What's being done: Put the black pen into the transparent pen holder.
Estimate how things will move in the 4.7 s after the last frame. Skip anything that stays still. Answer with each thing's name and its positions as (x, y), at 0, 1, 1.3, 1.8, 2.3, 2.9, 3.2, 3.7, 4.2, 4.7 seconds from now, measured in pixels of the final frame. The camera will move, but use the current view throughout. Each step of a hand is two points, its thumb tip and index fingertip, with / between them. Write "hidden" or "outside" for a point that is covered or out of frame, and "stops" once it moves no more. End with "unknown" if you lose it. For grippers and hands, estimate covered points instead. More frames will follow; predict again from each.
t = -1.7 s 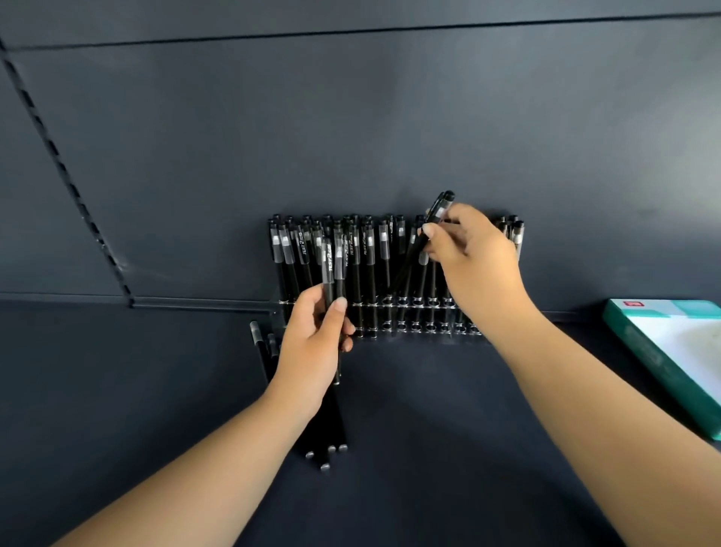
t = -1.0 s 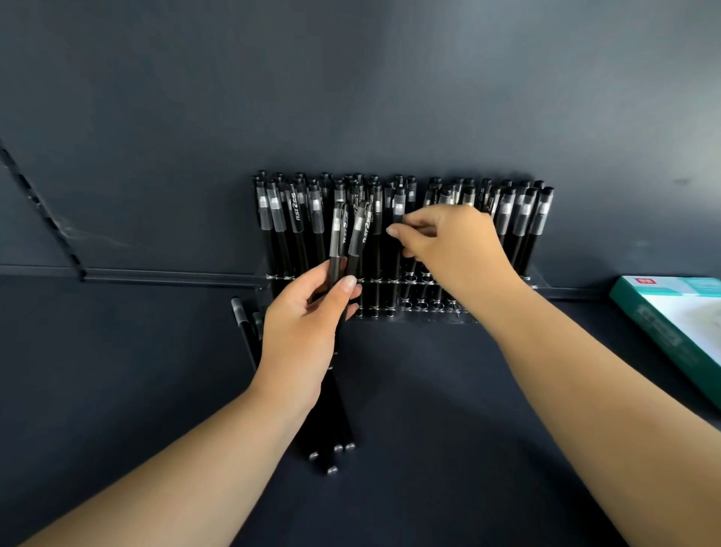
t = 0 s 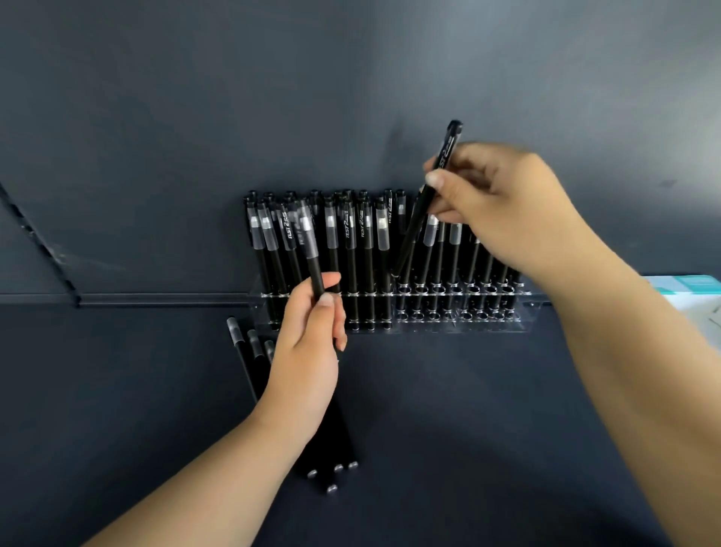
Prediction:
black gel pen: (426, 201) (403, 262) stops
black gel pen: (317, 277) (350, 279) (350, 278) (368, 274) (446, 204) (428, 244) (423, 261) stops
black gel pen: hidden hidden hidden hidden hidden hidden hidden hidden (267, 397) (255, 423)
black gel pen: hidden hidden hidden hidden hidden hidden hidden hidden (268, 369) (252, 391)
left hand: (325, 290)/(349, 273) (362, 304)/(354, 277) (363, 301)/(353, 282) (384, 309)/(373, 281) (396, 320)/(379, 275) (387, 318)/(367, 272) (388, 318)/(370, 275) (321, 272)/(331, 274) (291, 361)/(218, 342) (273, 372)/(232, 349)
right hand: (424, 169)/(422, 180) (398, 237)/(428, 265) (390, 238)/(409, 262) (354, 230)/(357, 232) (426, 165)/(446, 168) (417, 212)/(423, 161) (408, 223)/(410, 197) (387, 269)/(387, 247) (295, 456)/(275, 390) (287, 481)/(279, 398)

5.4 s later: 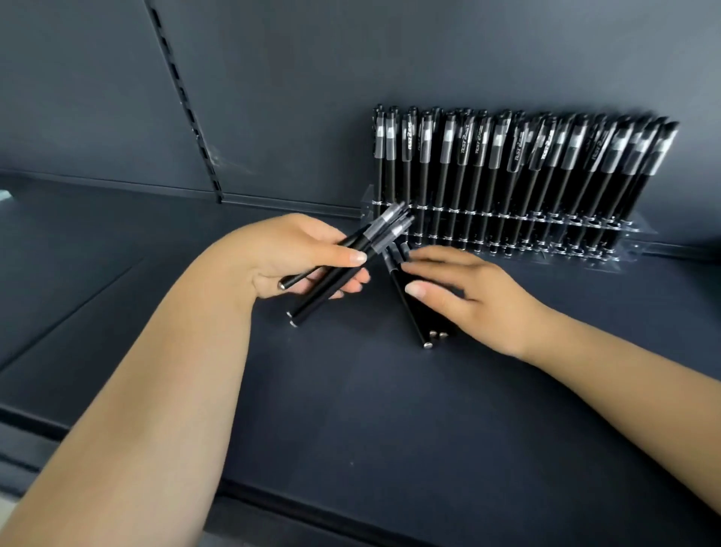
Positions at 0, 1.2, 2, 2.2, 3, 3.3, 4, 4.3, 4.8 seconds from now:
black gel pen: (354, 271) (616, 151) (589, 140) (565, 178) (555, 186) (554, 187) stops
black gel pen: (347, 267) (488, 176) (497, 186) (494, 187) (516, 188) (536, 192) (605, 151) (576, 183) (564, 193)
black gel pen: (341, 247) (480, 177) (491, 185) (489, 186) (505, 179) (517, 176) (516, 178) (513, 174) (516, 167)
left hand: (362, 260)/(367, 265) (498, 187)/(495, 190) (511, 200)/(493, 208) (512, 198)/(487, 209) (516, 195)/(510, 201) (525, 191)/(528, 203) (501, 200)/(519, 186) (508, 201)/(510, 186) (515, 193)/(511, 187)
right hand: (412, 285)/(388, 263) (601, 144)/(590, 158) (582, 131)/(576, 113) (556, 160)/(570, 166) (560, 137)/(558, 160) (551, 147)/(545, 165) (620, 108)/(616, 125) (574, 141)/(587, 154) (563, 155)/(570, 174)

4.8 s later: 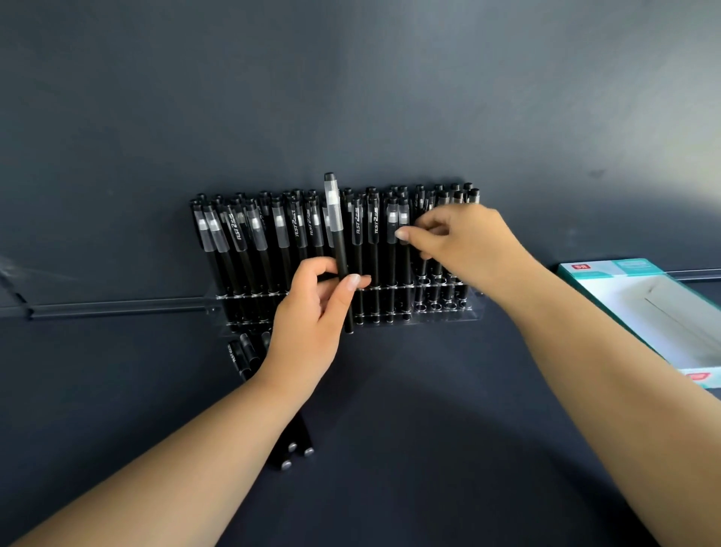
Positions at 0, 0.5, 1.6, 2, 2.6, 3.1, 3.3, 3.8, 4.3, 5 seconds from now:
black gel pen: (340, 254) (389, 262) (431, 251) (425, 257) stops
black gel pen: hidden hidden hidden (288, 394) (288, 394) (294, 417) (325, 353) (394, 369) (458, 319) (485, 213)
black gel pen: hidden hidden hidden (271, 391) (271, 391) (279, 418) (309, 367) (370, 376) (332, 352) (402, 281)
black gel pen: hidden hidden hidden (255, 411) (255, 411) (236, 456) (261, 421) (332, 399) (322, 352) (386, 281)
left hand: (355, 272)/(348, 268) (414, 302)/(396, 291) (385, 313)/(362, 297) (378, 291)/(370, 262) (295, 359)/(216, 341) (308, 402)/(284, 401) (329, 353)/(329, 353) (385, 378)/(399, 373) (348, 333)/(365, 328) (402, 281)/(415, 273)
right hand: (395, 225)/(408, 239) (370, 222)/(373, 236) (425, 217)/(437, 235) (407, 231)/(433, 254) (343, 407)/(342, 361) (348, 416)/(337, 370) (345, 352)/(327, 343) (369, 349)/(355, 351) (443, 292)/(439, 291) (480, 199)/(495, 188)

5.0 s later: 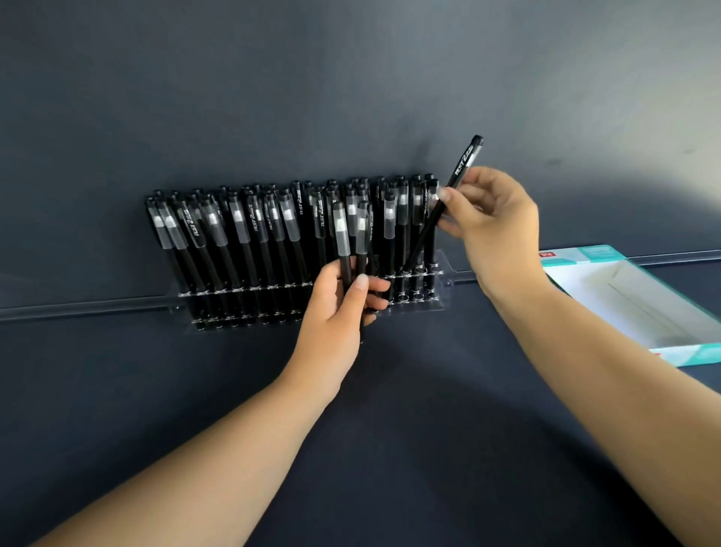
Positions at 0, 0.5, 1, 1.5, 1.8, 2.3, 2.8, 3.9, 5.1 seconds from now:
black gel pen: (443, 203) (409, 244) (404, 247) stops
black gel pen: (362, 273) (382, 275) (364, 277) (381, 280) (440, 205) (436, 226) (420, 245) stops
black gel pen: (346, 273) (363, 277) (348, 276) (363, 279) (346, 270) (350, 265) (357, 264) (450, 200) (438, 242)
left hand: (363, 273)/(375, 265) (379, 283)/(389, 267) (365, 277)/(376, 265) (379, 286)/(391, 264) (360, 274)/(372, 253) (349, 278)/(366, 255) (364, 279)/(371, 266) (407, 323)/(376, 254) (406, 321)/(380, 254)
right hand: (439, 189)/(451, 177) (400, 233)/(402, 209) (414, 210)/(416, 204) (366, 250)/(386, 254) (432, 163)/(433, 161) (434, 191)/(423, 191) (411, 215)/(431, 202) (449, 172)/(455, 177) (430, 219)/(435, 234)

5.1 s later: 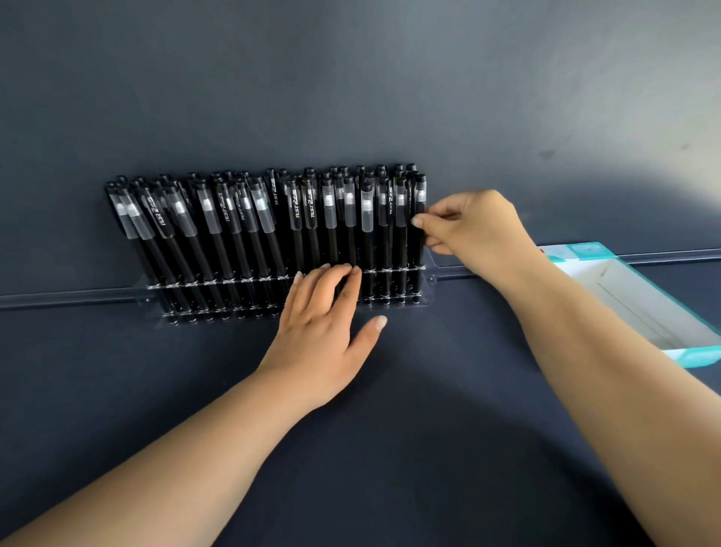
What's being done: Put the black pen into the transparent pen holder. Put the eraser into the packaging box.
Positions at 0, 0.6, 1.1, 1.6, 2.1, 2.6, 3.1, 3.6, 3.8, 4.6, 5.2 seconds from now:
black gel pen: (418, 237) (383, 305) hidden hidden hidden hidden hidden hidden hidden hidden hidden
left hand: (382, 321)/(360, 248) outside unknown
right hand: (413, 212)/(419, 228) (59, 461)/(85, 385) unknown

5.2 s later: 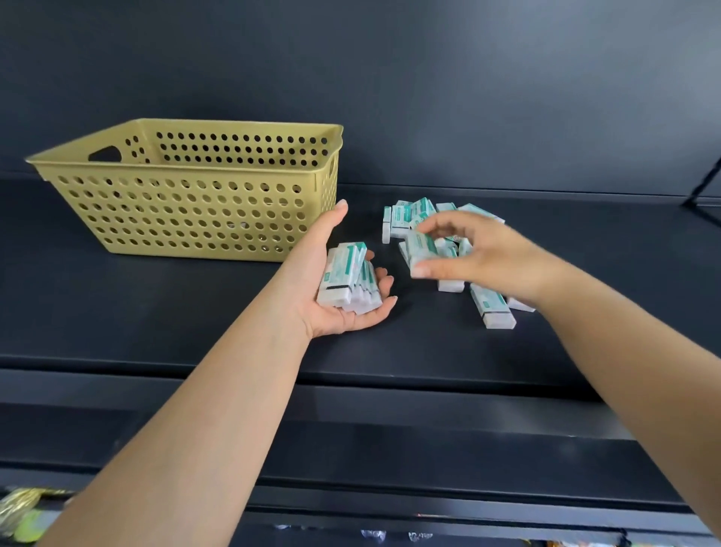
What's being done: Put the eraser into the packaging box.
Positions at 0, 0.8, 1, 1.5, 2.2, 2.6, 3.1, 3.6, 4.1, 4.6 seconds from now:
stack of white erasers in teal sleeves: (348, 279) (380, 267) (394, 280) (380, 279) (389, 286) (371, 283) (374, 281) (376, 283) (379, 283) (383, 285)
white eraser in teal sleeve: (422, 253) (396, 274) (411, 287) (401, 279) (412, 286) (391, 283) (393, 281) (397, 282) (401, 283) (405, 285)
white eraser in teal sleeve: (492, 306) (492, 306) (485, 299) (422, 266) (429, 283) (407, 279) (409, 278) (413, 279) (415, 282) (418, 284)
white eraser in teal sleeve: hidden hidden hidden (530, 283) (530, 283) hidden hidden hidden (537, 317) (539, 251)
left hand: (356, 203)/(380, 256) (406, 220)/(414, 239) (419, 235)/(432, 244) (387, 227)/(430, 232) (388, 232)/(411, 247) (363, 228)/(383, 244) (370, 228)/(389, 243) (377, 228)/(392, 241) (379, 227)/(394, 244) (380, 229)/(393, 247)
right hand: (403, 273)/(406, 235) (461, 288)/(479, 259) (461, 302)/(492, 295) (419, 245)/(420, 262) (520, 209)/(518, 231) (429, 251)/(475, 229) (460, 292)/(475, 262) (462, 243)/(488, 243) (509, 277)/(539, 292) (514, 240)/(549, 275)

